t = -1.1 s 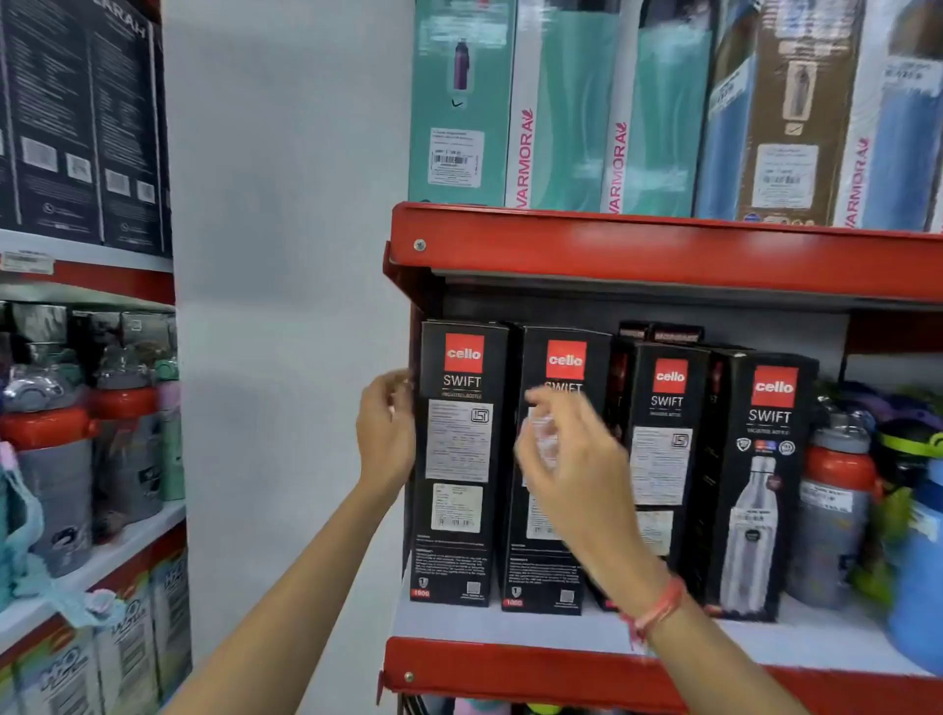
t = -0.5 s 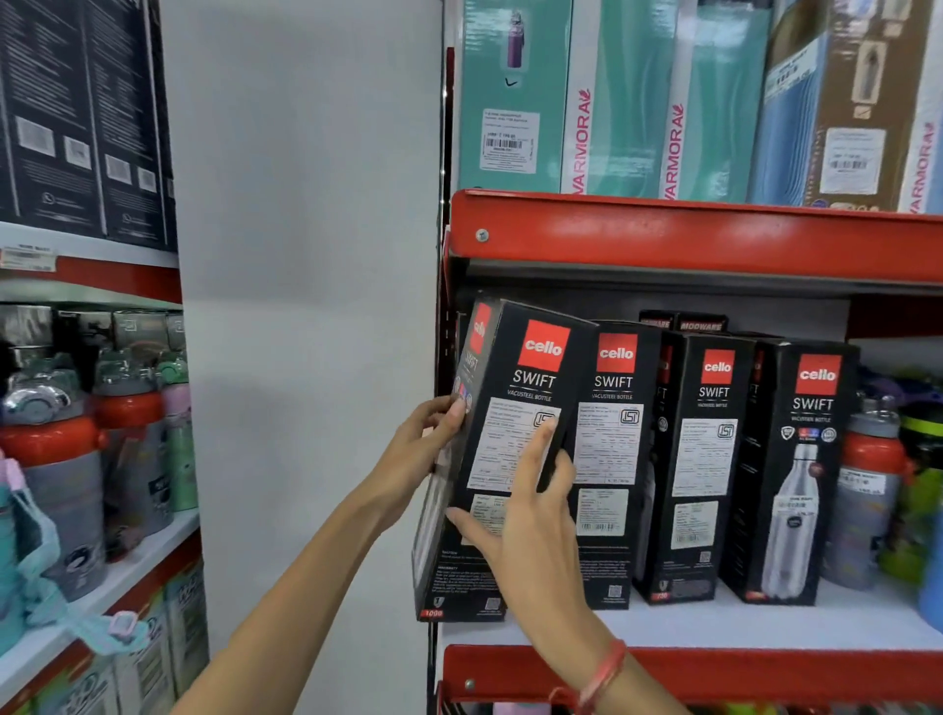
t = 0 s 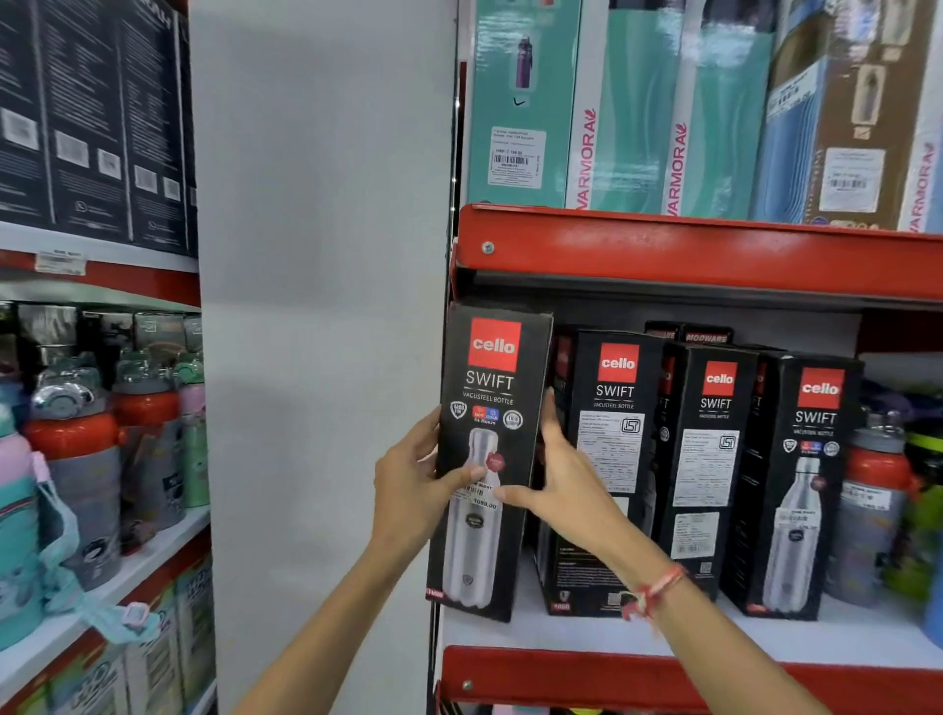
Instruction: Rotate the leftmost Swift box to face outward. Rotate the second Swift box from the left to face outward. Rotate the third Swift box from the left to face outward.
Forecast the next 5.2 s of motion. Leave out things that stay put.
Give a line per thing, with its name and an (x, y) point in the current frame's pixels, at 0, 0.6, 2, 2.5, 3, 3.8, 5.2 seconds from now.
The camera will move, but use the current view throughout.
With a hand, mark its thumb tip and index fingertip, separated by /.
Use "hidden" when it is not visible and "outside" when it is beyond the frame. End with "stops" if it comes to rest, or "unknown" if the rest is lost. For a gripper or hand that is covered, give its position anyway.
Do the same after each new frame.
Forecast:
black Cello Swift bottle box: (604, 469) (604, 469) (635, 475) (615, 471) (613, 470) (621, 468) (621, 468)
black Cello Swift bottle box: (703, 472) (703, 472) (703, 472) (703, 472) (703, 472) (728, 487) (701, 471)
left hand: (482, 474)/(454, 404) (497, 470)/(458, 416) (658, 503)/(585, 397) (605, 487)/(558, 408) (593, 482)/(560, 417) (658, 479)/(647, 446) (674, 504)/(640, 437)
right hand: (491, 493)/(543, 381) (529, 443)/(554, 384) (664, 480)/(699, 351) (625, 465)/(678, 368) (630, 470)/(672, 393) (689, 499)/(783, 434) (718, 469)/(758, 406)

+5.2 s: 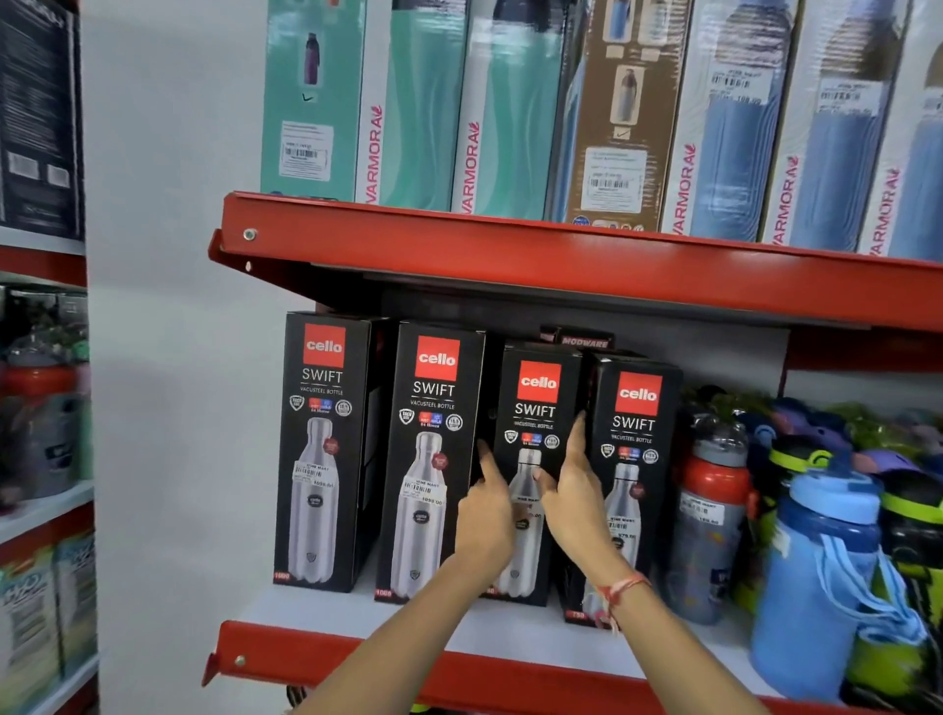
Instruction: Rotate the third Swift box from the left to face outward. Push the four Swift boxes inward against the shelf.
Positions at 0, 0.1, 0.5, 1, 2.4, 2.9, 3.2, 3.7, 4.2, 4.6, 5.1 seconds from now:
black Cello Swift bottle box: (324, 451) (324, 451) (324, 451) (309, 451) (290, 466) stops
black Cello Swift bottle box: (429, 463) (429, 463) (429, 463) (429, 463) (423, 470) (413, 478) stops
black Cello Swift bottle box: (530, 472) (534, 471) (529, 470) (529, 470) (529, 470) (529, 470) (529, 470) (533, 470) (524, 502) stops
left hand: (499, 502)/(473, 434) (496, 501)/(477, 438) (283, 473)/(287, 451) (236, 499)/(254, 460) (357, 542)/(370, 525) (314, 582)/(349, 554) (396, 571)/(412, 542) (505, 526)/(489, 514) (475, 587)/(468, 564) (510, 591)/(502, 556) (599, 550)/(584, 539)
right hand: (539, 470)/(584, 409) (542, 463)/(587, 406) (342, 500)/(351, 461) (299, 531)/(343, 470) (427, 555)/(461, 513) (429, 604)/(455, 540) (504, 580)/(514, 543) (527, 542)/(562, 510) (539, 621)/(561, 562) (589, 613)/(591, 565) (642, 560)/(660, 531)

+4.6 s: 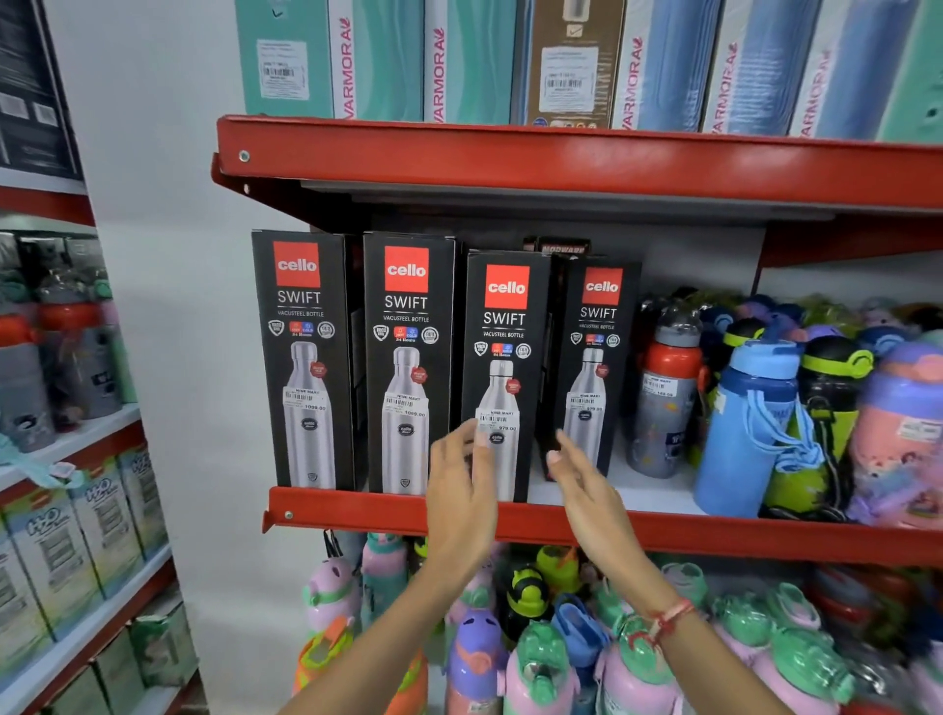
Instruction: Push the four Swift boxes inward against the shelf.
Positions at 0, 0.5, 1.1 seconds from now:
left hand: (487, 433)/(483, 416) (563, 412)/(556, 412) (562, 446)/(553, 445)
right hand: (551, 452)/(558, 425) (600, 420)/(620, 402) (611, 461)/(630, 434)

